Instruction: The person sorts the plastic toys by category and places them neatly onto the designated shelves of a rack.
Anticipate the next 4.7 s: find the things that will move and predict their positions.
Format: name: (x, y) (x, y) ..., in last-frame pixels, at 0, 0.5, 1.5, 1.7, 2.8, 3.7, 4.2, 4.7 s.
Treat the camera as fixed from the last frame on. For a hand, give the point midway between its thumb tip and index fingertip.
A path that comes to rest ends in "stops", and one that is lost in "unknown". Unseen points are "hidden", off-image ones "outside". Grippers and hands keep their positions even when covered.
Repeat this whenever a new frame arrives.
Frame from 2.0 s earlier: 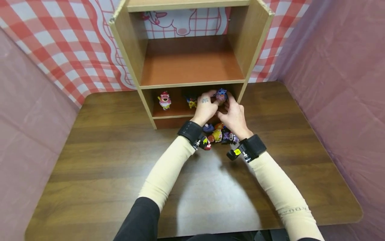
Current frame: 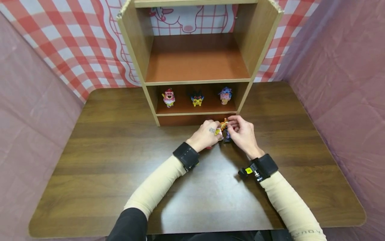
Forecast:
yellow figurine with white and red cream hat: (218, 133) (216, 131) (209, 130) (209, 129) (202, 116) (202, 98) (200, 84) (200, 68)
left hand: (224, 132) (222, 130) (211, 131) (210, 130) (203, 117) (202, 100) (200, 86) (200, 69)
right hand: (232, 123) (228, 126) (216, 132) (216, 131) (209, 118) (209, 100) (209, 87) (208, 70)

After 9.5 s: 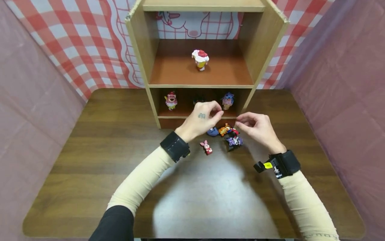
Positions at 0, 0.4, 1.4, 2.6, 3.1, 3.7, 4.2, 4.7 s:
orange Tigger figurine: (224, 130) (224, 130) (226, 131) (224, 134) (225, 131) (226, 124) (228, 118) (232, 107)
left hand: (225, 113) (227, 130) (226, 130) (224, 132) (227, 128) (228, 121) (229, 115) (234, 103)
right hand: (239, 122) (235, 129) (232, 129) (229, 133) (231, 129) (232, 124) (234, 118) (238, 106)

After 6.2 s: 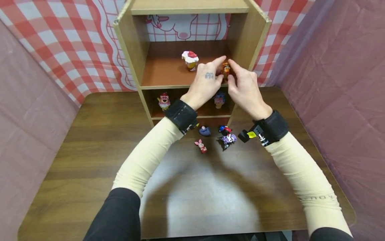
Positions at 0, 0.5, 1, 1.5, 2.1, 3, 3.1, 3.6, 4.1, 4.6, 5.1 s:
orange Tigger figurine: (226, 70) (226, 66) (226, 66) hidden hidden (224, 60) stops
left hand: (228, 67) (227, 64) (225, 61) (226, 57) (226, 55) (223, 60) (222, 61) (220, 61) (221, 72) (224, 97) (229, 118)
right hand: (232, 67) (229, 65) (227, 62) (225, 61) (226, 60) (230, 57) (231, 57) (233, 62) (233, 72) (237, 97) (234, 112)

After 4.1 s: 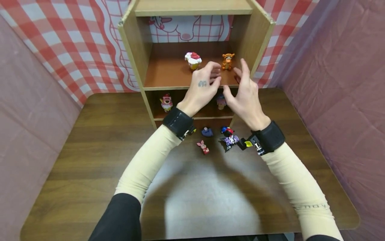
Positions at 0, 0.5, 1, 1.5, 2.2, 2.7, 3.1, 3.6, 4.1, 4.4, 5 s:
black and purple Kuromi figurine: (230, 141) (230, 141) (230, 141) (230, 141) (229, 141) (226, 141) (224, 140) (223, 139) (221, 141) (220, 140) (218, 138)
left hand: (225, 74) (227, 98) (232, 119) (228, 140) (227, 144) (224, 140) (222, 135) (223, 132) (221, 136) (222, 139) (220, 137)
right hand: (237, 73) (240, 98) (236, 113) (234, 132) (234, 137) (230, 140) (228, 138) (228, 139) (226, 141) stops

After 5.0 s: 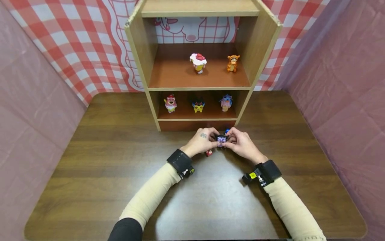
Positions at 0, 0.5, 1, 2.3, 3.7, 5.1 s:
black and purple Kuromi figurine: (221, 140) (217, 137) (213, 128) (207, 101) (186, 75) (172, 66)
left hand: (223, 139) (219, 136) (215, 127) (209, 100) (186, 74) (171, 64)
right hand: (229, 141) (223, 138) (220, 129) (214, 102) (193, 76) (176, 66)

